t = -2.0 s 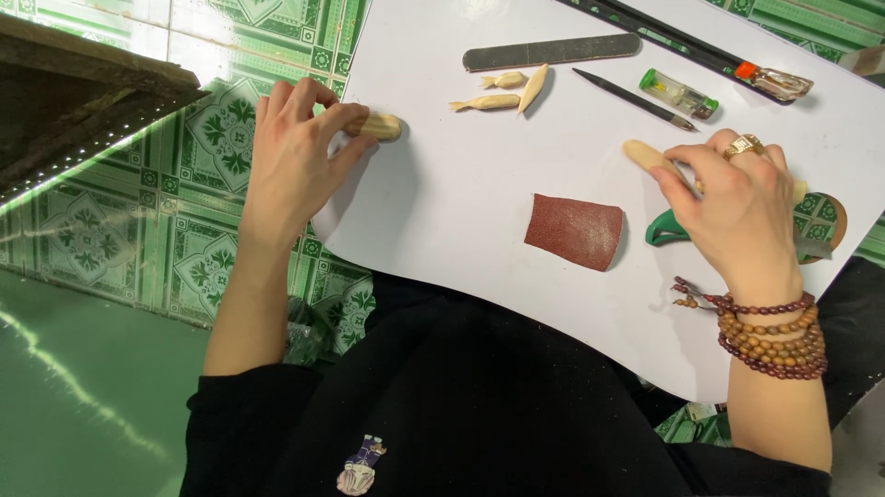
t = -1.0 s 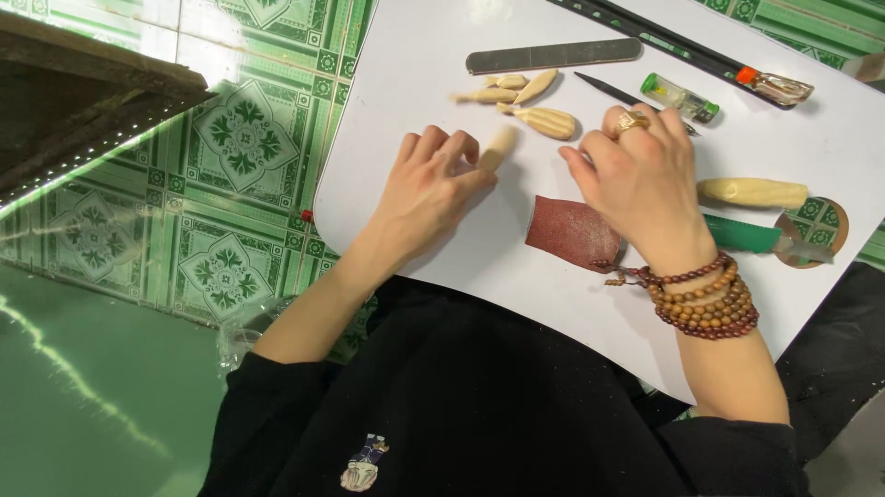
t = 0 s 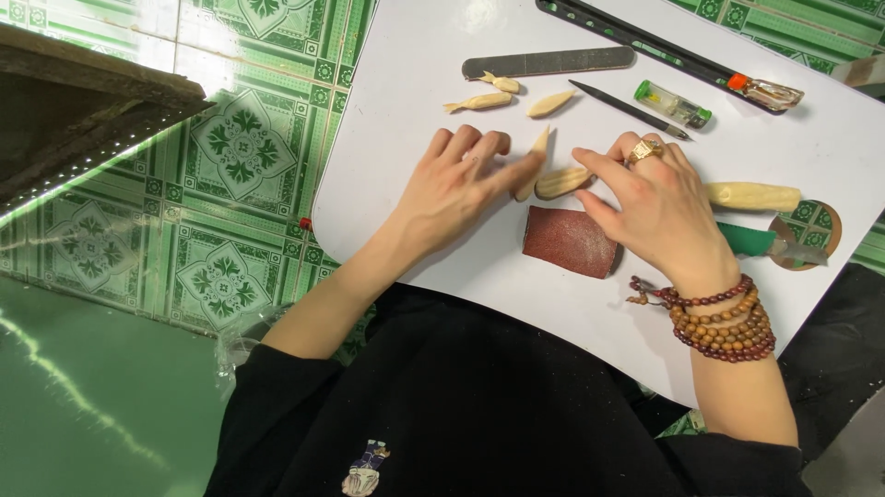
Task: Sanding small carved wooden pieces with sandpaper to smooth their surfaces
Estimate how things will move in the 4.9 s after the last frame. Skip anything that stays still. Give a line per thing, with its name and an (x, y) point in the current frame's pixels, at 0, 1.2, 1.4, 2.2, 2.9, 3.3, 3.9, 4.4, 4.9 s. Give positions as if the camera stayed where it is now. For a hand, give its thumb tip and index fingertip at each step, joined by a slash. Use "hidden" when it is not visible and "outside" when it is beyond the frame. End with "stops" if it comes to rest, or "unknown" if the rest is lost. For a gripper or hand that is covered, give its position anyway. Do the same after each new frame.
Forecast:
ribbed carved wooden piece: (563, 181) (576, 165) (582, 145) (598, 125) (614, 107) stops
smooth teardrop wooden piece: (532, 166) (477, 162) (482, 155) (400, 74) stops
small leaf-shaped wooden piece: (550, 104) (550, 104) (550, 104) (523, 149) (616, 167) (612, 170) (600, 170) stops
tiny carved wooden fish: (502, 83) (502, 83) (502, 83) (509, 89) (497, 133) (491, 156) (492, 156) (484, 156) (484, 157)
left hand: (503, 173)/(535, 147) (479, 160)/(458, 127) (484, 172)/(471, 146) (509, 86)/(501, 85) (514, 140)/(503, 145) (489, 152)/(483, 155) (487, 155)/(480, 152) (482, 157)/(486, 145) (474, 163)/(482, 146)
right hand: (583, 190)/(579, 152) (580, 169)/(610, 136) (573, 164)/(608, 152) (552, 145)/(544, 131) (619, 170)/(613, 157) (611, 174)/(616, 164) (608, 177)/(612, 156) stops

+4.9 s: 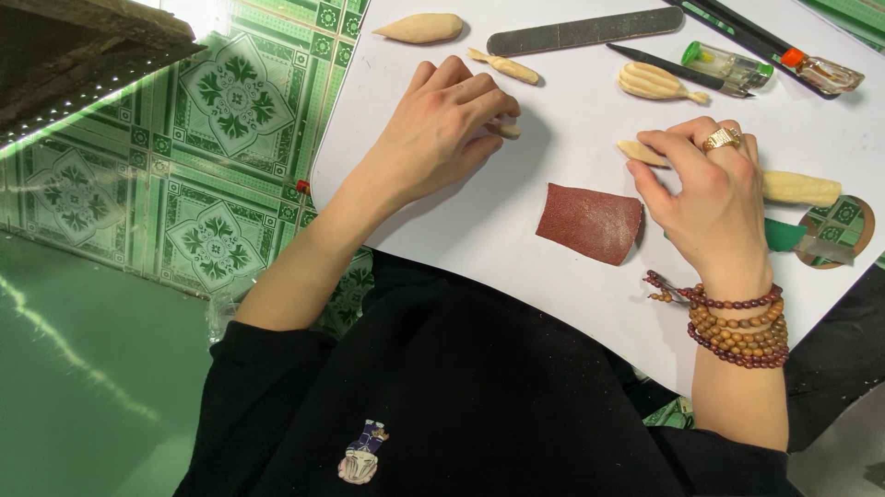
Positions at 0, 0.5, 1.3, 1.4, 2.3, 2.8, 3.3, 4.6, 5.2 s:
small leaf-shaped wooden piece: (640, 152) (641, 150) (642, 148) (642, 148) (542, 144) (542, 159) (560, 157) (658, 152) (470, 164)
tiny carved wooden fish: (507, 130) (512, 128) (514, 125) (511, 125) (532, 124) (528, 124) (515, 116) (462, 112) (588, 78)
left hand: (494, 136)/(505, 117) (514, 127)/(511, 123) (513, 124)/(512, 121) (513, 127)/(512, 116) (538, 143)/(536, 89) (531, 133)/(511, 113) (512, 118)/(520, 109) (455, 117)/(454, 108) (454, 84)/(451, 48)
right hand: (636, 160)/(645, 137) (636, 158)/(643, 136) (639, 159)/(647, 135) (640, 159)/(647, 136) (608, 144)/(648, 91) (565, 153)/(558, 146) (568, 166)/(575, 147) (657, 162)/(669, 146) (659, 103)/(672, 88)

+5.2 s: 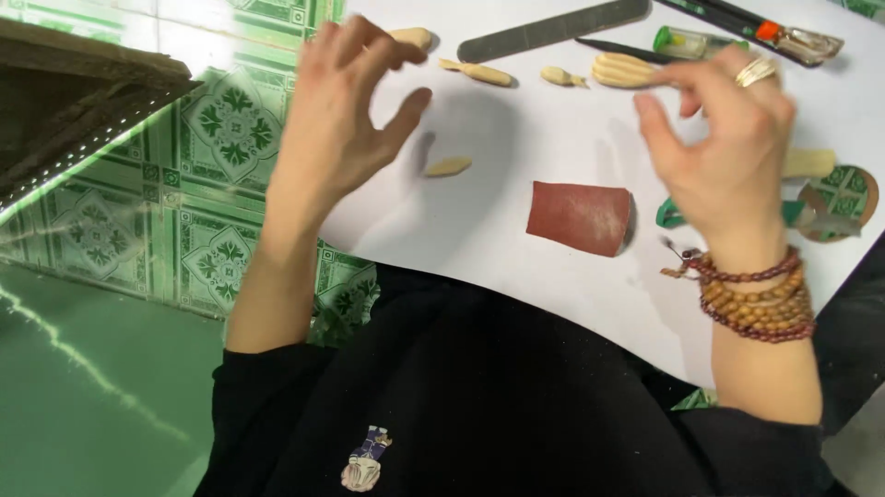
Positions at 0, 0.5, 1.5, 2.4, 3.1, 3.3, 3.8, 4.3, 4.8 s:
ribbed carved wooden piece: (626, 70) (626, 70) (613, 54) (593, 95) stops
slender carved wooden fish: (480, 72) (480, 72) (497, 85) (496, 97) (448, 114) (435, 118) (413, 130) (516, 174) (526, 180)
small leaf-shaped wooden piece: (447, 167) (447, 167) (447, 167) (447, 167) (447, 167) (442, 176) (598, 142) (537, 144) (545, 136)
tiny carved wooden fish: (561, 76) (561, 76) (561, 76) (547, 159) (566, 156) stops
left hand: (430, 99)/(424, 65) (416, 144)/(424, 126) (476, 104)/(487, 68) (481, 103)/(479, 88) (440, 117)/(436, 106) (425, 122)/(420, 114) (414, 132)/(403, 124) (511, 134)/(505, 71) (511, 177)/(513, 164)
right hand: (635, 97)/(646, 82) (568, 128)/(574, 112) (640, 103)/(653, 51) (551, 166)/(557, 158) (537, 170)/(545, 143) (454, 192)/(468, 165) (600, 152)/(607, 129) (560, 150)/(562, 109) (562, 154)/(536, 141)

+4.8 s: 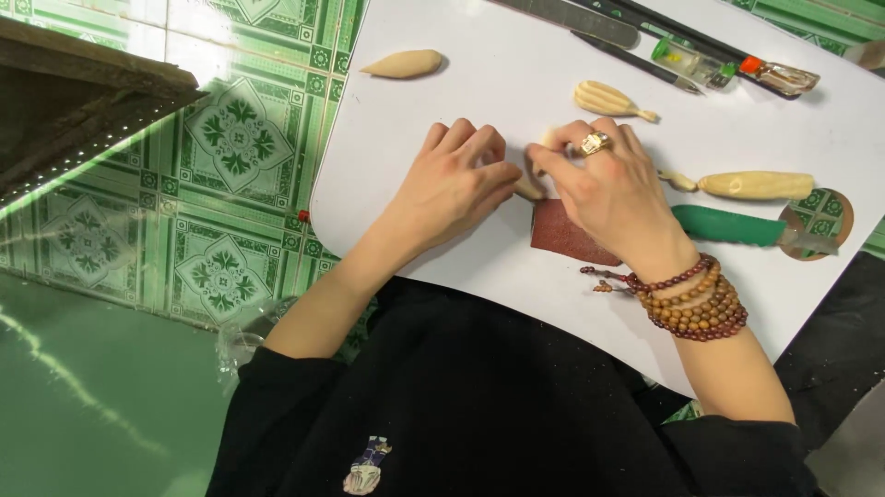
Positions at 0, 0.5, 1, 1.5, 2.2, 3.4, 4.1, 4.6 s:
slender carved wooden fish: (526, 188) (405, 133) (416, 137) (408, 140) (543, 112) (543, 112) (649, 166) (590, 156)
small leaf-shaped wooden piece: (543, 146) (641, 163) (641, 166) (642, 167) (511, 171) (423, 136) (393, 126) (508, 148)
left hand: (511, 185)/(513, 173) (396, 139)/(386, 128) (414, 141)/(405, 130) (409, 146)/(401, 131) (499, 104)/(495, 76) (420, 147)/(411, 117) (399, 138)/(390, 113) (484, 103)/(475, 81)
right hand: (560, 164)/(535, 151) (635, 172)/(642, 147) (639, 177)/(647, 152) (646, 175)/(652, 153) (629, 117)/(651, 80) (614, 177)/(622, 142) (643, 169)/(653, 156) (638, 123)/(644, 109)

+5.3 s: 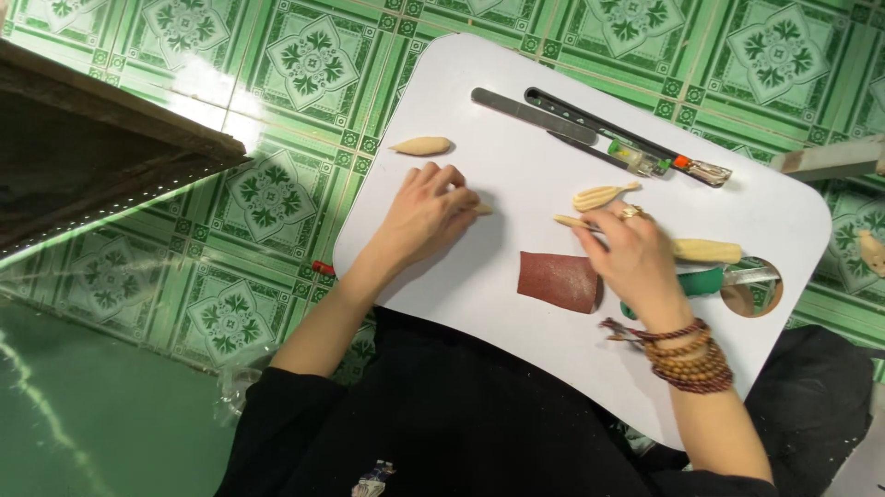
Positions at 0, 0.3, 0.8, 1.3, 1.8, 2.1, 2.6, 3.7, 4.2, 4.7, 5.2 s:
slender carved wooden fish: (573, 222) (558, 232) (505, 254) (498, 239) (396, 187) (501, 206) (499, 224) (448, 196) (504, 211) (501, 210) (490, 206)
small leaf-shaped wooden piece: (480, 210) (477, 212) (528, 204) (527, 200) (620, 236) (529, 215) (531, 216) (595, 230) (536, 221) (544, 223) (551, 220)
left hand: (472, 216)/(471, 204) (470, 214)/(470, 203) (484, 225)/(491, 212) (486, 243)/(481, 237) (391, 191)/(387, 178) (503, 214)/(497, 186) (488, 219)/(471, 215) (444, 198)/(442, 186) (497, 213)/(490, 210) (494, 214)/(487, 209) (485, 214)/(485, 204)
right hand: (580, 231)/(586, 224) (568, 238)/(573, 227) (579, 233)/(583, 230) (523, 216)/(541, 200) (623, 242)/(627, 236) (548, 214)/(552, 193) (548, 225)/(551, 212) (604, 236)/(603, 226) (547, 229)/(552, 222) (551, 229)/(555, 221) (559, 226)/(559, 217)

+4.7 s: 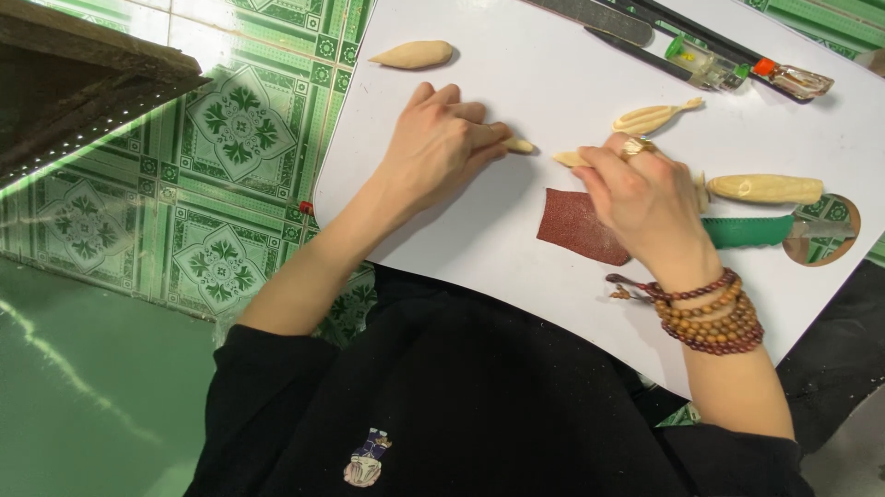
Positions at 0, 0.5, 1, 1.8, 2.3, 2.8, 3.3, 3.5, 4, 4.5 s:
ribbed carved wooden piece: (650, 119) (650, 119) (650, 119) (650, 119) (632, 127) (648, 138) (564, 132) stops
smooth teardrop wooden piece: (415, 54) (415, 54) (415, 54) (415, 54) (431, 57) (423, 86) (516, 132) (518, 130) stops
slender carved wooden fish: (516, 144) (503, 140) (500, 132) (526, 142) (556, 43) stops
small leaf-shaped wooden piece: (570, 159) (579, 155) (579, 149) (545, 156) (591, 53) stops
left hand: (508, 149)/(498, 142) (496, 150)/(496, 136) (488, 144)/(488, 134) (515, 147)/(512, 138) (439, 67)/(435, 20) (418, 97)/(424, 65) (516, 141)/(525, 120) (513, 141)/(524, 114) (520, 137)/(523, 120) (521, 136)/(529, 119)
right hand: (579, 167)/(585, 157) (590, 163)/(590, 151) (588, 160)/(590, 149) (558, 159)/(560, 150) (649, 126)/(639, 96) (659, 149)/(665, 127) (583, 136)/(580, 122) (584, 142)/(584, 124) stops

